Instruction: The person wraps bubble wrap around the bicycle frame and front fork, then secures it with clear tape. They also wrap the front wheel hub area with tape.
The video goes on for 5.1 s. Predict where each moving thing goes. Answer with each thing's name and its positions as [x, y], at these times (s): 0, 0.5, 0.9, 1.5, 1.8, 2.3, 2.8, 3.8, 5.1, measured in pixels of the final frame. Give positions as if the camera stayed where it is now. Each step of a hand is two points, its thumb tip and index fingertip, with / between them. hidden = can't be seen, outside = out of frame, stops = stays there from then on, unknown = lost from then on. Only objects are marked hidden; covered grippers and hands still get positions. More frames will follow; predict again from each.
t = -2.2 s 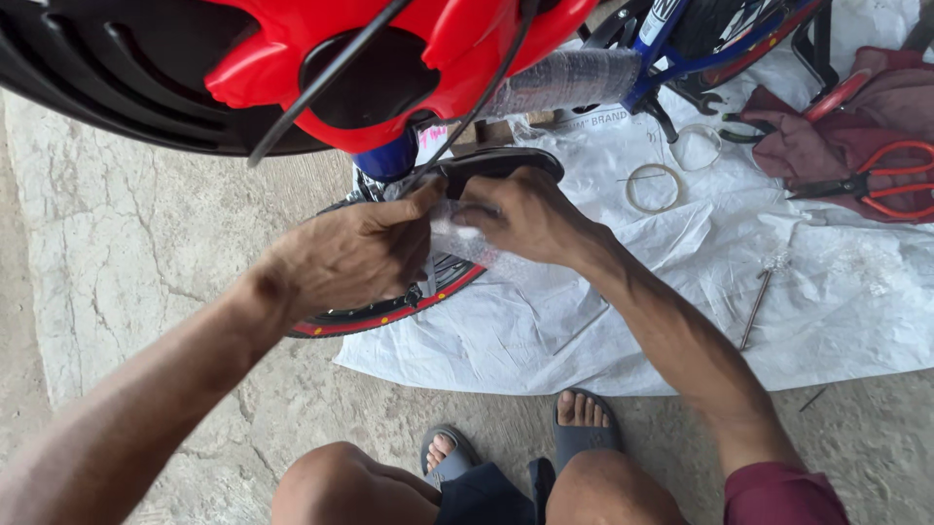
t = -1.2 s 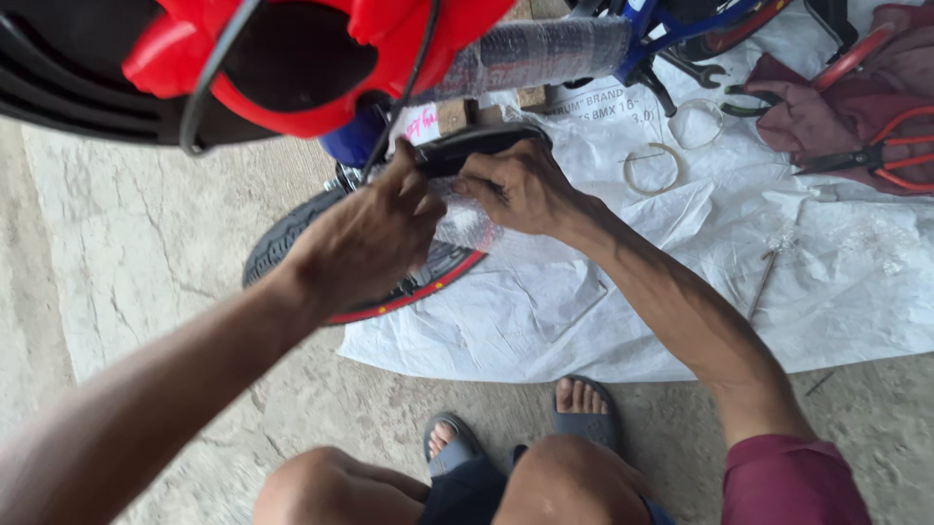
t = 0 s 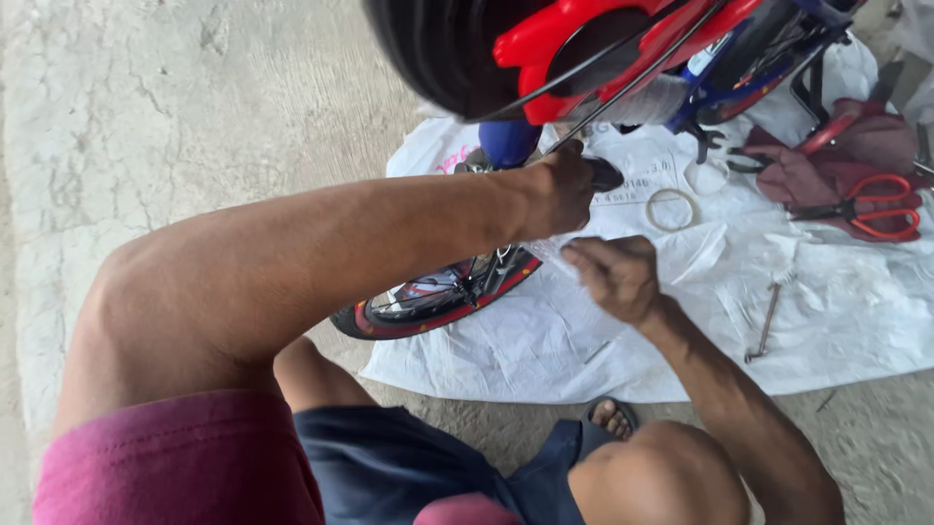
bubble wrap piece: [552, 251] [517, 203] [522, 221] [527, 212] [520, 224] [513, 237] [526, 231] [554, 253] [529, 216]
left hand: [552, 218]/[563, 211] [516, 282]/[517, 265] [497, 254]/[492, 240] [512, 261]/[512, 262] [483, 241]/[477, 243] [530, 289]/[504, 243] [529, 284]/[513, 243] [561, 240]/[567, 229] [563, 309]/[569, 287]
right hand: [571, 253]/[570, 251] [485, 285]/[490, 272] [478, 316]/[480, 312] [530, 229]/[543, 194] [520, 232]/[546, 194] [520, 232]/[552, 204] [543, 250]/[545, 231] [553, 257]/[570, 248] [507, 302]/[516, 286]

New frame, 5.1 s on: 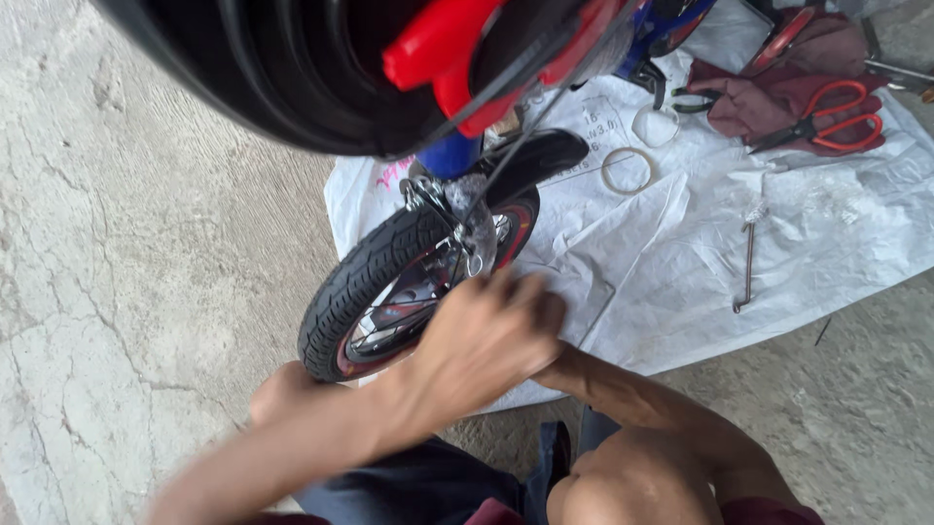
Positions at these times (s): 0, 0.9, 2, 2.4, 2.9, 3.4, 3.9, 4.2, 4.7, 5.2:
bubble wrap piece: [473, 222] [472, 216] [474, 220] [477, 229] [485, 216] [485, 219] [464, 233] [450, 238] [424, 258] [480, 230]
thin whitish roll of clear tape: [655, 125] [655, 125] [655, 125] [655, 125] [655, 125] [655, 125] [655, 125] [655, 125] [665, 163] [554, 294]
left hand: [525, 324]/[525, 299] [443, 281]/[443, 268] [493, 256]/[484, 253] [485, 288]/[462, 288] [460, 287]/[460, 258] [462, 268]/[458, 260] [492, 283]/[471, 262] [481, 294]/[464, 278] [467, 313]/[438, 279] [476, 302]/[450, 277]
right hand: [477, 309]/[482, 292] [461, 255]/[495, 201] [516, 253]/[511, 248] [473, 324]/[479, 317] [475, 293]/[487, 252] [466, 272]/[490, 254] [490, 261]/[479, 244] [603, 208]/[593, 192] [654, 163]/[655, 139] [564, 280]/[562, 272]

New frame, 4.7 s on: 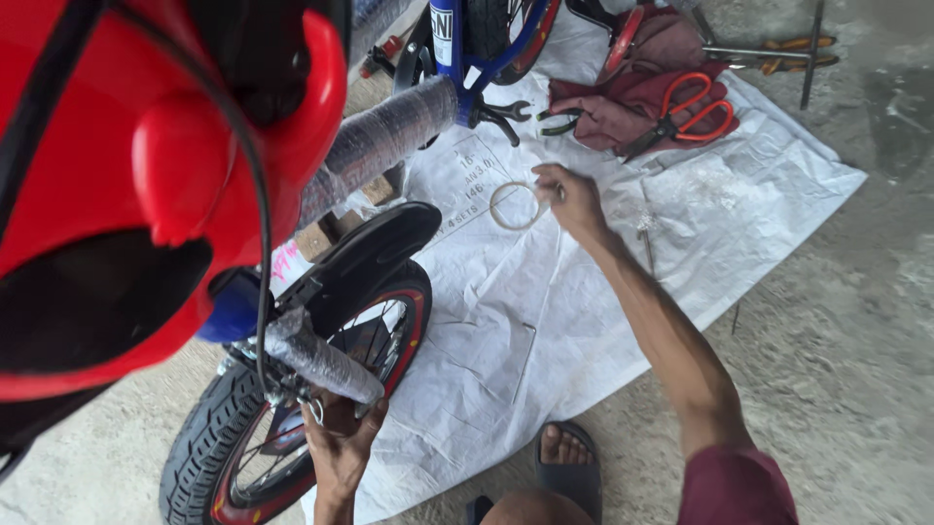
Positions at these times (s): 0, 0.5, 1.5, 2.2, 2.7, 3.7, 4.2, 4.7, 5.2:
bubble wrap piece: [321, 362] [378, 310] [386, 294] [390, 293] [371, 310] [354, 316] [361, 325] [368, 308] [375, 299]
thin whitish roll of clear tape: [546, 190] [460, 368] [355, 410] [358, 360] [368, 357] [439, 319] [427, 470] hidden hidden
left hand: [383, 405]/[343, 379] [391, 388]/[355, 373] [357, 372]/[363, 372] [370, 347]/[373, 339] [364, 367]/[376, 351] [394, 352]/[366, 337] [351, 414]/[346, 402] [357, 385]/[357, 367] [354, 377]/[359, 350]
right hand: [537, 191]/[530, 169] [471, 346]/[467, 337] [399, 380]/[396, 377] [372, 327]/[381, 332] [400, 316]/[396, 315] [440, 282]/[446, 290] [436, 433]/[446, 452] [352, 424]/[337, 429] [376, 357]/[383, 323]

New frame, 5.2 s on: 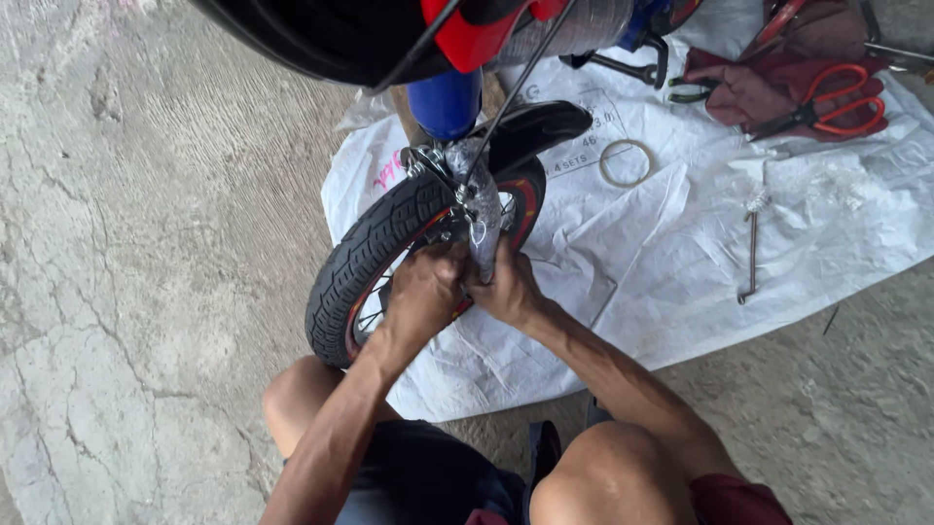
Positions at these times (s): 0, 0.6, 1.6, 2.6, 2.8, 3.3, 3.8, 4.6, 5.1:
bubble wrap piece: [482, 211] [471, 209] [442, 175] [455, 176] [455, 169] [445, 172] [451, 170] [455, 193] [453, 191]
thin whitish roll of clear tape: hidden hidden [480, 261] [490, 240] [489, 233] [491, 229] [500, 233] [501, 240] [475, 228]
blue and red child's bicycle: [444, 105] [437, 94] [418, 85] stops
left hand: [456, 267]/[466, 245] [345, 318]/[350, 321] [430, 232]/[434, 221] [421, 218]/[412, 204] [432, 206]/[417, 195] [436, 202]/[415, 221] [439, 206]/[424, 198] [467, 212]/[432, 209] [431, 223]/[449, 203]
right hand: [467, 266]/[484, 234] [508, 179]/[526, 133] [475, 301]/[478, 274] [513, 274]/[513, 251] [510, 264]/[516, 252] [512, 257]/[521, 248] [503, 253]/[491, 224] [495, 251]/[480, 201] [467, 247]/[457, 199]

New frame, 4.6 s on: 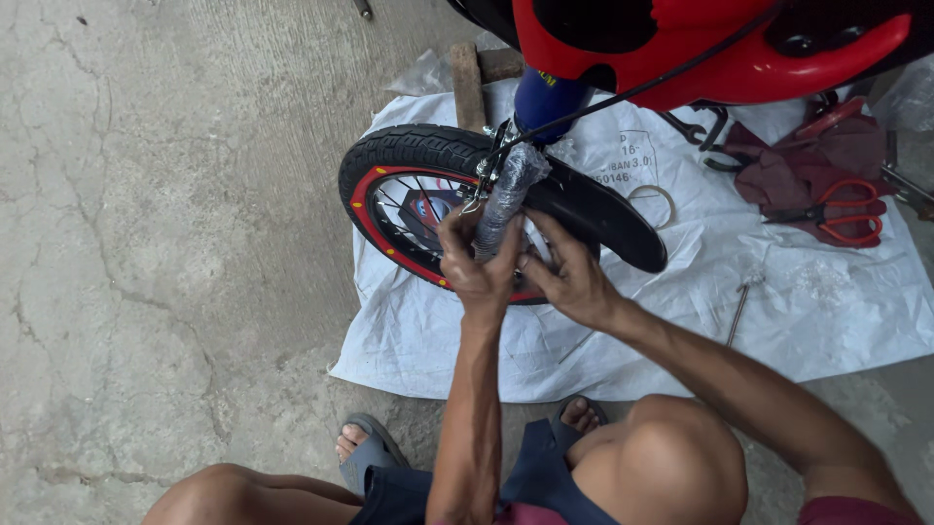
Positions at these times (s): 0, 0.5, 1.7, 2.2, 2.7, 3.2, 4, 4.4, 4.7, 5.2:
bubble wrap piece: [508, 197] [500, 192] [480, 196] [472, 165] [485, 154] [501, 140] [489, 200] [511, 155] [516, 155] [524, 165]
thin whitish roll of clear tape: [531, 251] [510, 233] [416, 210] [445, 216] [450, 205] [436, 185] [478, 178] [448, 209] [432, 211] [453, 233]
left hand: [513, 218]/[480, 205] [468, 215]/[489, 201] [428, 207]/[416, 188] [436, 213]/[428, 204] [443, 194]/[440, 191] [479, 206]/[459, 192] [496, 210]/[478, 194] [491, 210]/[471, 194] [492, 217]/[474, 202] [490, 225]/[471, 206]
right hand: [523, 260]/[521, 209] [498, 249]/[499, 200] [500, 231]/[492, 211] [455, 219]/[449, 200] [458, 213]/[456, 201] [450, 187]/[449, 179] [486, 176]/[484, 178] [482, 206]/[458, 200] [461, 212]/[452, 204] [459, 240]/[463, 230]

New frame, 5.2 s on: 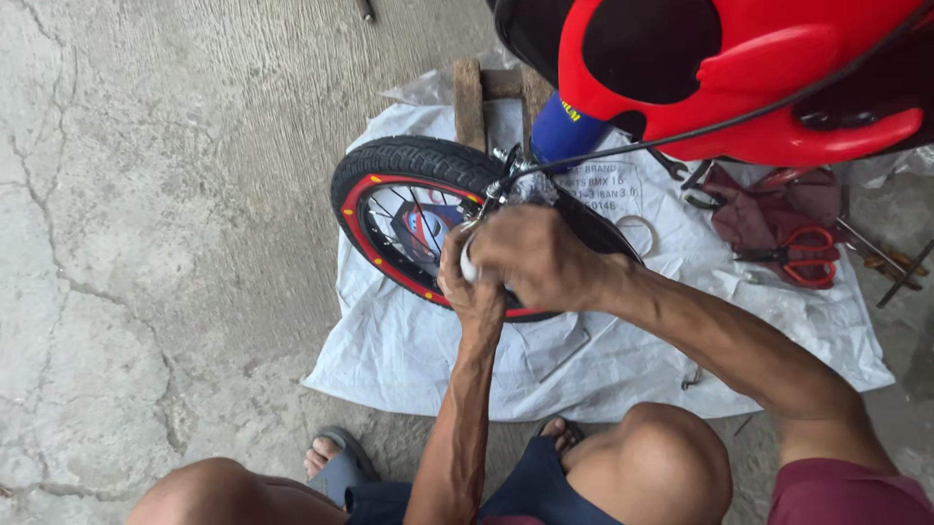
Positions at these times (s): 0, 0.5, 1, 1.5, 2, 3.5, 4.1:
bubble wrap piece: [534, 191] [534, 181] [544, 179] [544, 188] [542, 184] [517, 203] [527, 196]
thin whitish roll of clear tape: [471, 255] [459, 241] [456, 238] [452, 261] [417, 218] hidden hidden
right hand: [477, 263]/[483, 254] [492, 251]/[485, 242] [475, 242]/[472, 235] [464, 262]/[473, 254] [405, 206]/[419, 201] [401, 287]/[405, 280] [391, 277]/[429, 253]

